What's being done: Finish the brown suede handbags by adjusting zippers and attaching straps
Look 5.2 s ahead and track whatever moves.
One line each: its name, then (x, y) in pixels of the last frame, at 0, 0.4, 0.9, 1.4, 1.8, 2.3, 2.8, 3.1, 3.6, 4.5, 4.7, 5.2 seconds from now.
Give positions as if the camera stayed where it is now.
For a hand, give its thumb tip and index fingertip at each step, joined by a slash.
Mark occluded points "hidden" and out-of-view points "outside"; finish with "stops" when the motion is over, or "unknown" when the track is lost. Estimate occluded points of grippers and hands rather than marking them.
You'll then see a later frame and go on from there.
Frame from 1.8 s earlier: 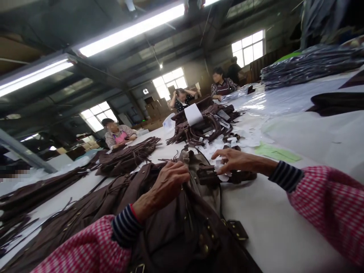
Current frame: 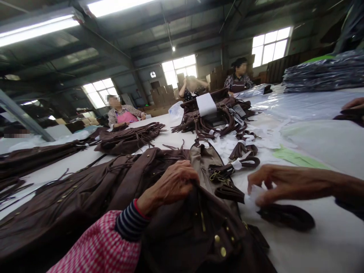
brown suede handbag with brass zipper: (199, 220) (203, 221) (200, 213) (201, 213) stops
folded brown strap with white band: (256, 205) (232, 178) stops
thin brown strap with brass clasp: (236, 165) (229, 167) (226, 154) (223, 156) (220, 158) (217, 160) (217, 161) (214, 160) (213, 159) (216, 159) (210, 142) (193, 146)
left hand: (190, 183)/(199, 188) (207, 173)/(206, 171) (207, 173)/(206, 174) (204, 162)/(205, 165) (202, 157)/(203, 160) (206, 161)/(205, 159) (199, 171)/(202, 165) (205, 167)/(204, 168) (202, 166)/(202, 167) (204, 159)/(204, 165) (204, 156)/(203, 159) (195, 152)/(196, 154)
right hand: (253, 195)/(252, 194) (234, 171)/(224, 169) (236, 153)/(227, 150) (227, 154)/(225, 157) (225, 156)/(216, 155) (208, 159)/(208, 163) (212, 154)/(213, 157) (209, 153)/(210, 157) (209, 152)/(211, 156) (222, 155)/(220, 158) (216, 142)/(214, 145) (195, 145)/(194, 146)

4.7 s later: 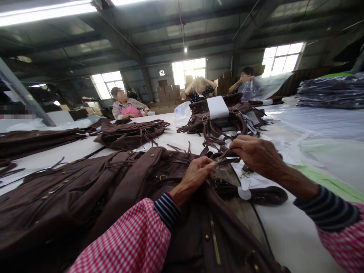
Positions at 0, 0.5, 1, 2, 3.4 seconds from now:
folded brown strap with white band: (246, 193) (246, 193) (241, 189) (253, 184) (245, 189)
thin brown strap with brass clasp: (229, 148) (212, 150) (215, 152) stops
left hand: (218, 163)/(216, 167) (207, 157)/(207, 160) (207, 152)/(208, 163) (216, 158)/(216, 165) (217, 165)/(211, 162)
right hand: (234, 148)/(230, 152) (210, 149)/(208, 150) (221, 178)/(229, 187) (239, 178)/(238, 181) (220, 167)/(224, 172)

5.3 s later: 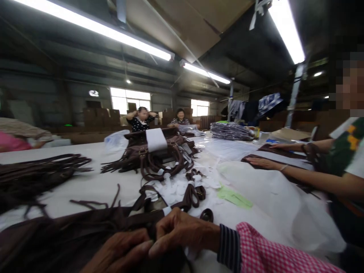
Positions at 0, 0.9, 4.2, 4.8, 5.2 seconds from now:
brown suede handbag with brass zipper: (125, 246) outside (148, 257) outside outside
folded brown strap with white band: hidden (179, 251) (181, 240) (179, 264) (175, 272)
left hand: (154, 245)/(141, 264) (148, 252)/(128, 263) (148, 230)/(145, 252) (152, 237)/(158, 239) (152, 249)/(158, 259)
right hand: (153, 262)/(165, 250) (141, 253)/(168, 246) (162, 219)/(161, 233) (156, 223)/(161, 225) (147, 244)/(155, 243)

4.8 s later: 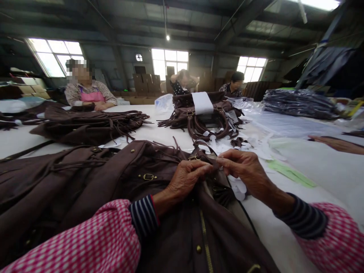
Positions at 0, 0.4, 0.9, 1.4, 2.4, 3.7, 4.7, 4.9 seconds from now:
brown suede handbag with brass zipper: (205, 231) (204, 234) (206, 236) (205, 237) (202, 234) (206, 235) (204, 223) (204, 224)
folded brown strap with white band: (236, 190) (233, 193) (237, 194) (237, 194) (249, 191) (284, 169) (278, 164) (278, 164)
left hand: (212, 168)/(214, 172) (215, 174)/(215, 182) (210, 169)/(214, 170) (208, 165)/(211, 168) (214, 177)/(216, 177) (217, 176)/(214, 182) stops
right hand: (217, 160)/(218, 163) (212, 170)/(214, 172) (223, 167)/(224, 172) (218, 184)/(216, 183) (230, 177)/(236, 182) (269, 145)/(267, 147) (229, 153)/(227, 155) (229, 153)/(227, 155)

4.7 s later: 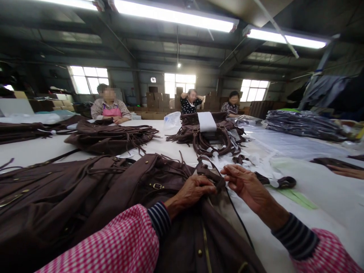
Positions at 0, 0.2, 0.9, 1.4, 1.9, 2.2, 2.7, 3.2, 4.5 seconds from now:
brown suede handbag with brass zipper: (205, 231) (205, 232) (205, 230) (205, 224) (206, 218) (206, 221) (206, 226) (205, 225) (206, 222)
left hand: (218, 191)/(217, 196) (218, 191)/(217, 196) (219, 188)/(218, 193) (217, 191)/(213, 198) (217, 188)/(217, 191) stops
right hand: (228, 168)/(227, 170) (227, 168)/(227, 170) (225, 173)/(227, 177) (213, 186)/(215, 191) (215, 183)/(219, 189) (219, 181)/(220, 186) (218, 185)/(220, 188) (218, 183)/(216, 186) (219, 185)/(219, 188)

